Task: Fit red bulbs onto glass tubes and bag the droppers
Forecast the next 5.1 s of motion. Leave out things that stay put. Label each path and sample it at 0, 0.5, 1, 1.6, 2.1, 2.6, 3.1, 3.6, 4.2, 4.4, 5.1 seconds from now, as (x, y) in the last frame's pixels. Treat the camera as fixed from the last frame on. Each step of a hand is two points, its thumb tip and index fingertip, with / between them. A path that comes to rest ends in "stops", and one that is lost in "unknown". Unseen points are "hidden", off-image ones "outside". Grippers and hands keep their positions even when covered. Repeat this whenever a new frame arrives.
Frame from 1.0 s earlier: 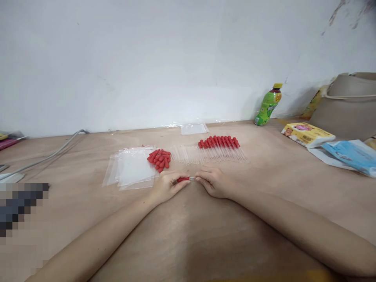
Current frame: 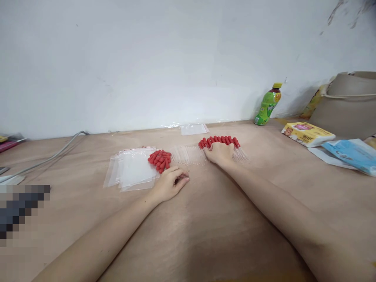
red rubber bulb: hidden hidden hidden (167, 164) (186, 179) (185, 171) (186, 171) (188, 177) (186, 177) stops
clear glass tube: hidden hidden (203, 156) (207, 148) (205, 163) (199, 170) (200, 171) (200, 177) stops
left hand: (187, 178)/(188, 178) (187, 179)/(189, 178) (172, 165)/(166, 164) (169, 162)/(166, 165) (187, 181)/(186, 177) (187, 173)/(188, 173) (187, 173)/(190, 172) (189, 178)/(192, 180) (190, 179)/(192, 176) stops
right hand: (207, 147)/(212, 153) (204, 151)/(205, 154) (209, 160)/(208, 158) (209, 153)/(211, 156) (213, 167)/(208, 166) (207, 173)/(200, 171) (206, 174)/(199, 173) (207, 176)/(200, 176) (207, 175)/(205, 177) (206, 174)/(205, 178) (200, 176)/(203, 183)

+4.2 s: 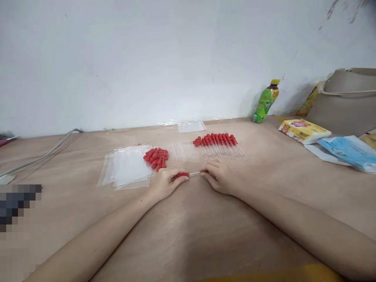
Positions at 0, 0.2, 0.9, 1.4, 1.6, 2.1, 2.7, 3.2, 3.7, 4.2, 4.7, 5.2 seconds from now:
red rubber bulb: (183, 175) (183, 175) (182, 176) (205, 138) (204, 137) (201, 140) hidden hidden hidden hidden hidden hidden
clear glass tube: (197, 174) (197, 173) (195, 174) (215, 145) (210, 145) (206, 150) hidden hidden hidden hidden hidden hidden
red rubber bulb: hidden hidden hidden hidden hidden hidden hidden (162, 165) (178, 172) (181, 171) (184, 174) (185, 177)
clear glass tube: hidden hidden hidden hidden hidden hidden hidden (201, 150) (206, 159) (200, 170) (197, 173) (196, 175)
left hand: (187, 177)/(188, 174) (188, 177)/(188, 174) (188, 178)/(189, 174) (185, 178)/(189, 171) (185, 178)/(190, 173) (185, 179)/(190, 173) (185, 178)/(190, 174) (169, 166)/(160, 167) (174, 174)/(171, 175) (183, 172)/(185, 173) (186, 176)/(189, 174) (188, 179)/(190, 178)
right hand: (204, 173)/(201, 175) (203, 172)/(202, 175) (196, 174)/(200, 181) (213, 143)/(215, 151) (208, 141)/(210, 149) (203, 143)/(209, 150) (199, 153)/(200, 155) (204, 152)/(206, 153) (212, 164)/(205, 161) (206, 172)/(200, 171) (202, 175)/(195, 174) (204, 176)/(196, 176)

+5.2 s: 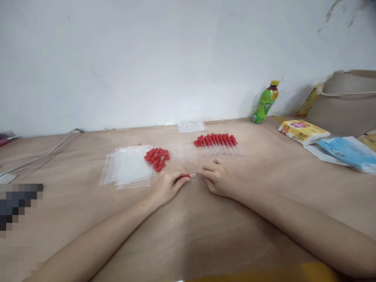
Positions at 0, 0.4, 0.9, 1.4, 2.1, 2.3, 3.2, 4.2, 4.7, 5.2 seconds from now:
red rubber bulb: (185, 176) (182, 173) (181, 176) (182, 178) (196, 154) (207, 134) hidden hidden hidden hidden
clear glass tube: (197, 175) (197, 171) (197, 173) (196, 176) (207, 161) (214, 144) hidden hidden hidden hidden
left hand: (188, 178)/(190, 178) (187, 176)/(188, 171) (187, 178)/(188, 174) (188, 180)/(189, 178) (184, 176)/(183, 162) (185, 177)/(187, 171) (181, 174)/(181, 174) (178, 173)/(178, 169) (184, 171)/(187, 170) (184, 172)/(187, 171)
right hand: (204, 175)/(197, 176) (204, 172)/(201, 172) (203, 172)/(202, 175) (200, 175)/(199, 178) (209, 161)/(210, 165) (212, 144)/(215, 150) (197, 150)/(200, 154) (205, 168)/(202, 166) (201, 173)/(197, 172) (201, 174)/(198, 174)

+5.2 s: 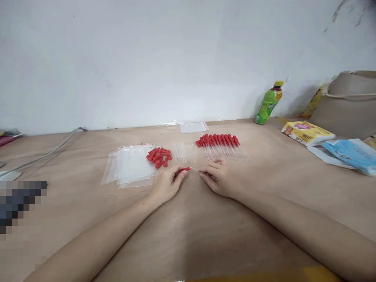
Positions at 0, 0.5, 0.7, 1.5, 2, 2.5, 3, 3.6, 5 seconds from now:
red rubber bulb: (184, 169) (186, 177) (186, 175) (187, 175) (187, 178) (187, 174) (197, 138) hidden hidden
clear glass tube: (199, 171) (198, 177) (198, 175) (198, 175) (197, 178) (197, 174) (204, 146) hidden hidden
left hand: (186, 172)/(188, 171) (188, 178)/(190, 178) (190, 177)/(191, 175) (189, 178)/(192, 174) (191, 180)/(194, 176) (188, 176)/(192, 172) (188, 178)/(192, 176) (188, 179)/(191, 179) (177, 175)/(175, 175)
right hand: (203, 175)/(199, 174) (204, 177)/(199, 178) (205, 175)/(200, 176) (205, 176)/(196, 175) (202, 179)/(195, 180) (200, 174)/(198, 176) (202, 143)/(205, 148) (199, 146)/(205, 148) (213, 172)/(206, 167)

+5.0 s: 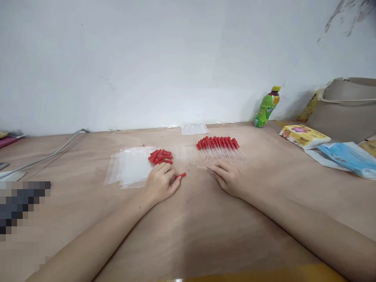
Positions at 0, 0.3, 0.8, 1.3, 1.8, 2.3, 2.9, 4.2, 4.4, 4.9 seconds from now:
red rubber bulb: (181, 175) (180, 174) (184, 172) (188, 176) (184, 175) (183, 173) (185, 178) (202, 141) (202, 142) hidden
clear glass tube: (206, 168) (205, 171) (199, 172) (200, 176) (197, 174) (197, 173) (199, 177) (207, 152) (207, 153) hidden
left hand: (179, 176)/(176, 176) (183, 176)/(183, 173) (187, 173)/(189, 171) (189, 178)/(193, 177) (188, 178)/(190, 177) (187, 177)/(188, 170) (190, 180)/(192, 177) (187, 178)/(189, 176) (187, 178)/(189, 177) (182, 174)/(182, 173)
right hand: (213, 173)/(206, 168) (211, 173)/(206, 172) (205, 175)/(200, 174) (204, 176)/(198, 176) (202, 174)/(198, 175) (200, 177)/(196, 176) (200, 177)/(200, 179) (205, 147)/(208, 152) (201, 147)/(206, 152) (193, 152)/(195, 154)

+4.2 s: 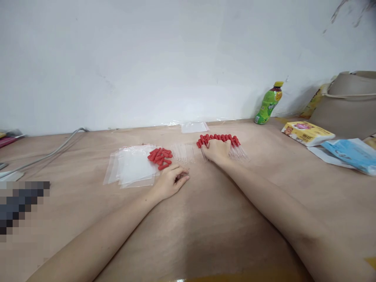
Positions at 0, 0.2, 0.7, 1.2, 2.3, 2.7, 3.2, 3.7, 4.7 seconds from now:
red rubber bulb: hidden hidden hidden hidden (184, 170) (186, 172) (185, 171) (185, 175) (194, 159)
clear glass tube: hidden hidden hidden (190, 153) (198, 169) (198, 172) (198, 170) (199, 174) (206, 165)
left hand: (188, 176)/(189, 175) (188, 177)/(189, 176) (182, 172)/(182, 172) (167, 164)/(167, 167) (187, 172)/(189, 170) (187, 174)/(190, 173) (188, 174)/(191, 169) (190, 178)/(191, 175) (187, 175)/(188, 164)
right hand: (205, 145)/(209, 150) (202, 145)/(207, 151) (193, 151)/(196, 152) (192, 152)/(194, 153) (204, 171)/(198, 171) (203, 172)/(198, 173) (204, 170)/(199, 169) (203, 173)/(200, 175) (205, 163)/(208, 168)

